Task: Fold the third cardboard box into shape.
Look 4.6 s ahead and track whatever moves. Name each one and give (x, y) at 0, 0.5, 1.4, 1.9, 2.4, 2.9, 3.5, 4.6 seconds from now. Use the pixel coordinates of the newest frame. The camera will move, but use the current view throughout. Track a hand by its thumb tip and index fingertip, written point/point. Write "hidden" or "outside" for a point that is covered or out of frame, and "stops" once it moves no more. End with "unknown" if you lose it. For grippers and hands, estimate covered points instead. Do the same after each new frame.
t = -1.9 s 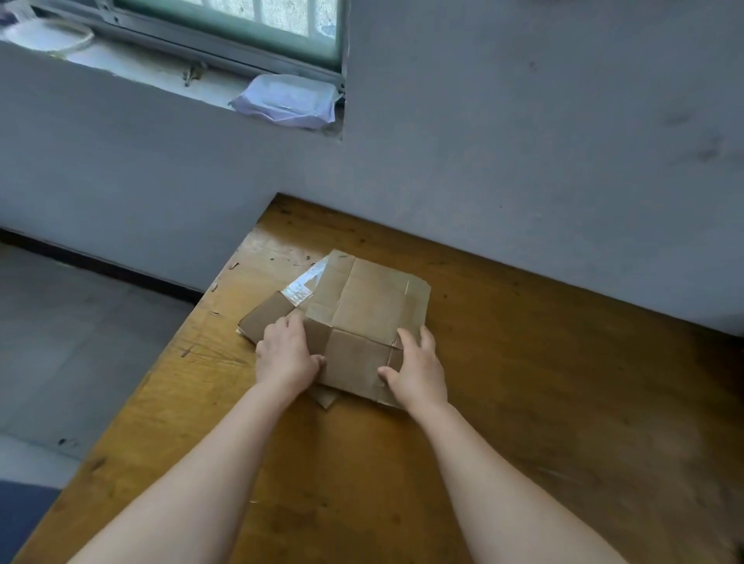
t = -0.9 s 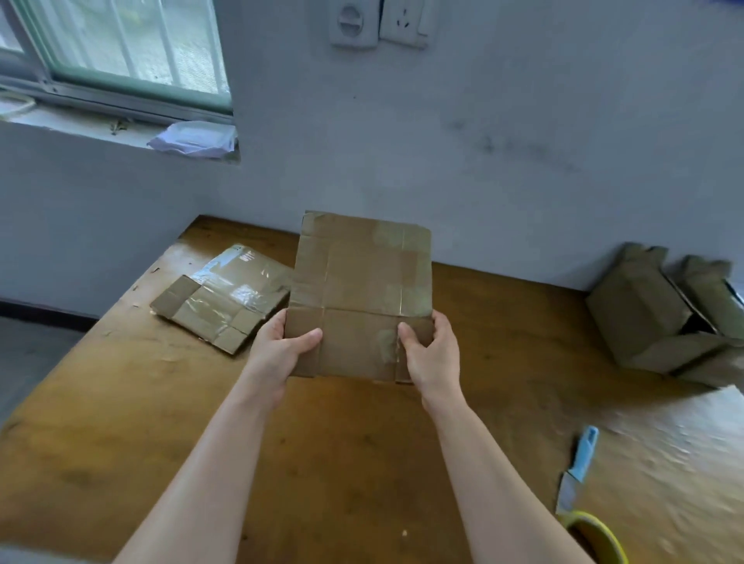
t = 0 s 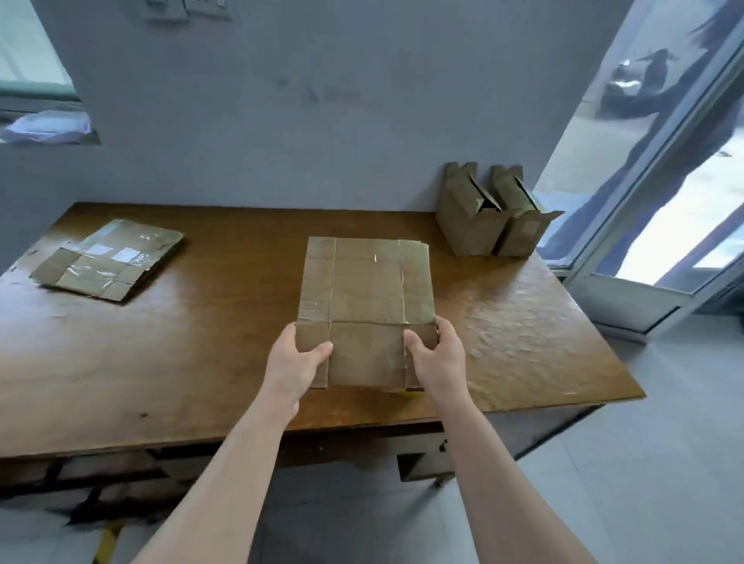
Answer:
small brown cardboard box: (366, 313) (535, 347) (575, 291) (561, 278) (550, 272) (558, 263) (555, 263) (544, 269)
left hand: (329, 342)/(314, 322) (466, 369)/(430, 342) (539, 269)/(514, 286) (491, 278)/(501, 281) (470, 262)/(468, 268) (545, 282)/(485, 274) (509, 295)/(464, 271) (481, 290)/(451, 257)
right hand: (409, 331)/(422, 319) (543, 353)/(551, 339) (550, 273)/(542, 287) (531, 279)/(522, 262) (528, 274)/(517, 258) (518, 265)/(511, 251) (534, 269)/(508, 264) (511, 278)/(506, 230)

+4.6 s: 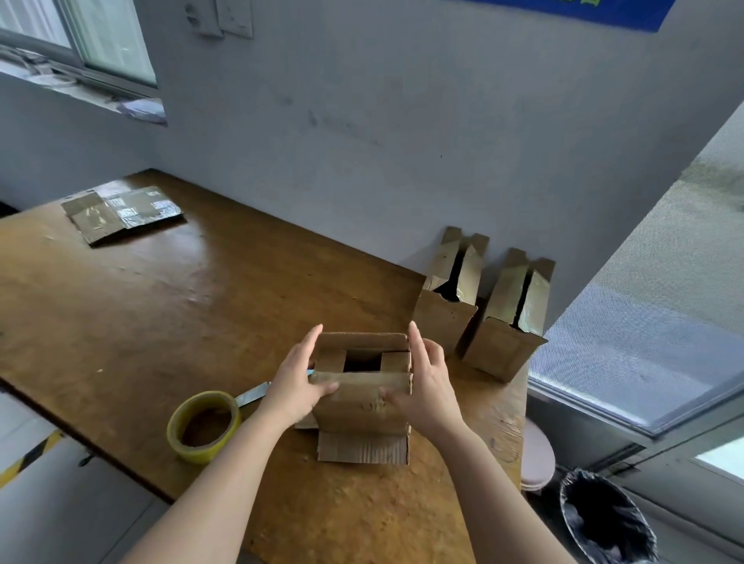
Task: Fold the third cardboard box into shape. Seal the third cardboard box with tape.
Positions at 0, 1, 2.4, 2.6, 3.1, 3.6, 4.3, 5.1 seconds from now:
small brown cardboard box: (363, 393) (356, 396) (348, 411) stops
yellow tape roll: (205, 427) (205, 427) (214, 412) (260, 379) (314, 348) (337, 358) (340, 361) (343, 343)
left hand: (335, 382)/(320, 325) (331, 373)/(327, 353) (233, 420)/(231, 422) (269, 381)/(267, 387) (290, 319)/(301, 324) (326, 337)/(318, 324) (317, 327)/(319, 333) (342, 325)/(346, 321)
right hand: (384, 388)/(409, 323) (373, 409)/(391, 369) (348, 396)/(350, 359) (348, 399)/(348, 360) (317, 404)/(340, 359) (334, 375)/(334, 373) (341, 368)/(351, 386) (346, 345)/(341, 328)

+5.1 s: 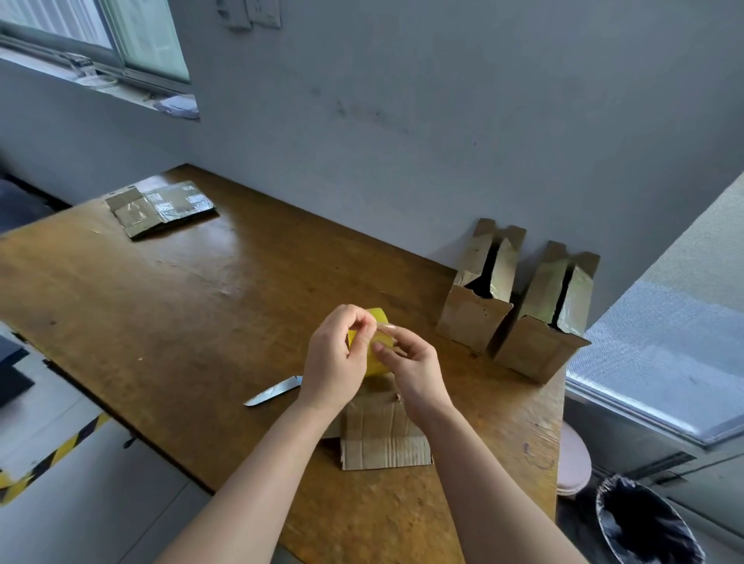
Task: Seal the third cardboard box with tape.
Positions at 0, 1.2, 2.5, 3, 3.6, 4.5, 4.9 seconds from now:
yellow tape roll: (371, 341) (405, 350) (409, 387) (412, 388) (389, 376) (379, 375) (377, 375)
left hand: (371, 323)/(375, 318) (362, 381)/(372, 373) (357, 360)/(370, 368) (370, 360)/(366, 376) (344, 361)/(347, 376) (341, 376)/(345, 375) (346, 374)/(363, 381)
right hand: (374, 342)/(369, 325) (406, 305)/(393, 309) (376, 353)/(367, 358) (377, 352)/(370, 358) (359, 334)/(388, 361) (349, 336)/(372, 358) (347, 332)/(372, 356)

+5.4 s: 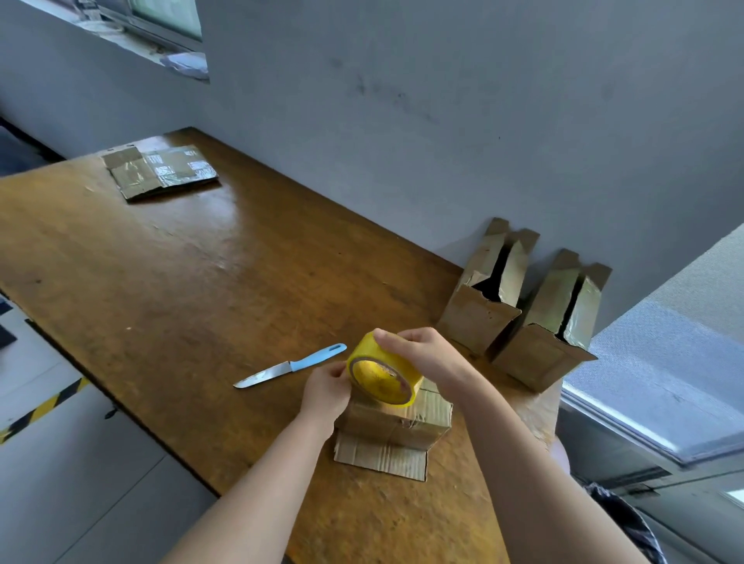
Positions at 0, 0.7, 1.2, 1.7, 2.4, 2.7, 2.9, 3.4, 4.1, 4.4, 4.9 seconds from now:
small brown cardboard box: (389, 419) (389, 419) (389, 419) (389, 419) (389, 419) (389, 419) (389, 419) (301, 401) (193, 360) (193, 363) (183, 360)
yellow tape roll: (384, 371) (441, 391) (454, 393) (496, 413) (488, 433) (487, 439) (485, 440) (380, 446) (245, 417) (250, 425) (239, 422)
left hand: (345, 367)/(363, 374) (360, 359)/(372, 334) (374, 353)/(385, 350) (377, 355)/(386, 349) (384, 357)/(388, 347) (454, 402)/(429, 353) (467, 419)/(452, 369) (344, 396)/(342, 352) (205, 365)/(206, 335) (204, 368)/(205, 336) (211, 378)/(187, 339)
right hand: (372, 324)/(379, 348) (405, 353)/(437, 371) (434, 348)/(459, 377) (454, 363)/(492, 386) (452, 385)/(483, 412) (452, 386)/(481, 414) (449, 386)/(476, 415) (357, 388)/(375, 419) (236, 395)/(235, 399) (233, 389)/(243, 394) (232, 398)/(230, 406)

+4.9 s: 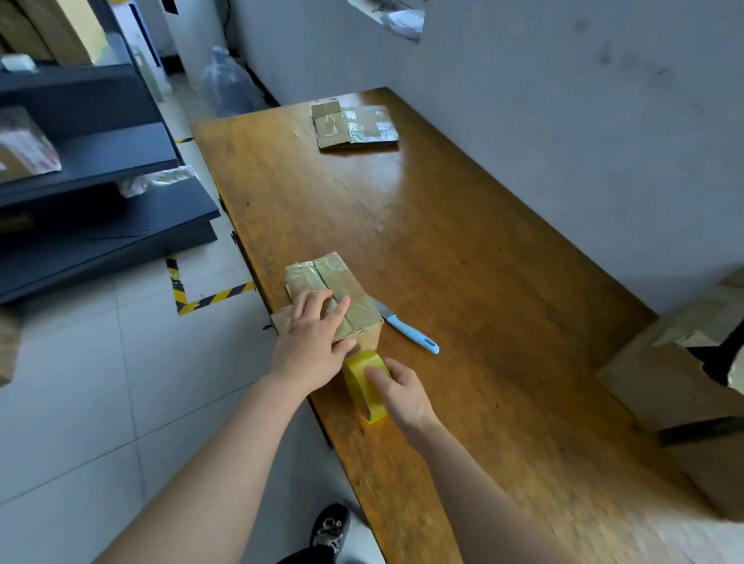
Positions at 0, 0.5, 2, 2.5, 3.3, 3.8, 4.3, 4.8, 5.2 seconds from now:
small brown cardboard box: (331, 307) (333, 302) (325, 302) (325, 302) (325, 302) (325, 302) (325, 302) (325, 302) (317, 299)
yellow tape roll: (366, 386) (368, 395) (363, 380) (353, 388) (354, 394) (354, 392) (344, 392) stops
knife with blue handle: (399, 323) (399, 323) (349, 296) (347, 296) (378, 364) (377, 358) (404, 382) stops
left hand: (353, 335)/(343, 292) (341, 350)/(329, 329) (373, 362)/(345, 346) (356, 354)/(340, 348) (360, 362)/(340, 354) (361, 362)/(343, 358) (356, 368)/(337, 355) (350, 362)/(335, 349) (354, 369)/(339, 351)
right hand: (367, 362)/(362, 367) (358, 339)/(365, 364) (341, 331)/(355, 294) (342, 327)/(353, 290) (370, 349)/(402, 369) (360, 341)/(398, 351) (396, 365)/(422, 382) (323, 342)/(330, 286) (320, 340)/(319, 292)

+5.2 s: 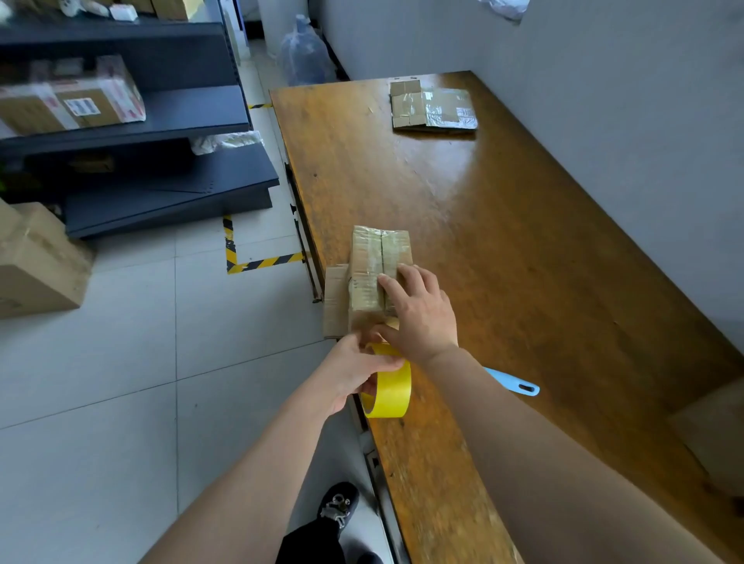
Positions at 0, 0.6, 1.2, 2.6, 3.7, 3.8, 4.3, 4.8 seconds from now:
small brown cardboard box: (378, 281) (380, 277) (400, 277) (419, 295) stops
yellow tape roll: (387, 383) (371, 393) (365, 359) (431, 302) (451, 277) (447, 278) (442, 280) (440, 278)
left hand: (407, 360)/(392, 339) (391, 374)/(380, 349) (373, 344)/(379, 318) (412, 241)/(409, 249) (383, 298)/(388, 305) (382, 300)/(387, 307) (388, 308)/(395, 315) (380, 310)/(376, 297)
right hand: (374, 324)/(380, 275) (358, 316)/(386, 281) (403, 314)/(405, 285) (441, 231)/(456, 210) (428, 267)/(449, 269) (426, 268)/(447, 272) (424, 270)/(442, 272) (423, 268)/(439, 268)

